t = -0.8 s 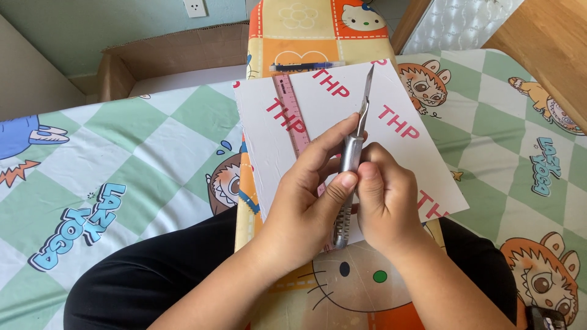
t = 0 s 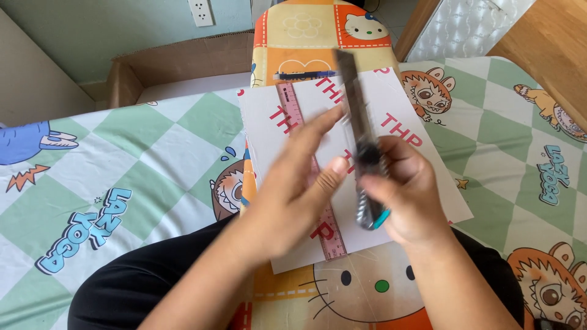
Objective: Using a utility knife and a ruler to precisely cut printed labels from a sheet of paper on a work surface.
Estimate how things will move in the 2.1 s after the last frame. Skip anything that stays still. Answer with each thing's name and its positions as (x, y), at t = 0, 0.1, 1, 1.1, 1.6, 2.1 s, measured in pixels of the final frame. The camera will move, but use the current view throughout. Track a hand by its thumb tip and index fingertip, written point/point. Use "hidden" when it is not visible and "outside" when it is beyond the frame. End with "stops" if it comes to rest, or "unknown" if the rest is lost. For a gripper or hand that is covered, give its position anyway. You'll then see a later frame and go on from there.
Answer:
silver utility knife: (365, 147) (388, 133) (366, 142) (365, 146) (358, 153) (313, 117)
left hand: (340, 157)/(339, 107) (324, 144)/(319, 106) (313, 187)/(293, 133) (313, 188)/(293, 133) (315, 195)/(294, 130) (310, 192)/(293, 125)
right hand: (364, 179)/(367, 150) (379, 159)/(383, 143) (356, 158)/(369, 148) (353, 160)/(366, 153) (350, 165)/(362, 156) (318, 134)/(316, 106)

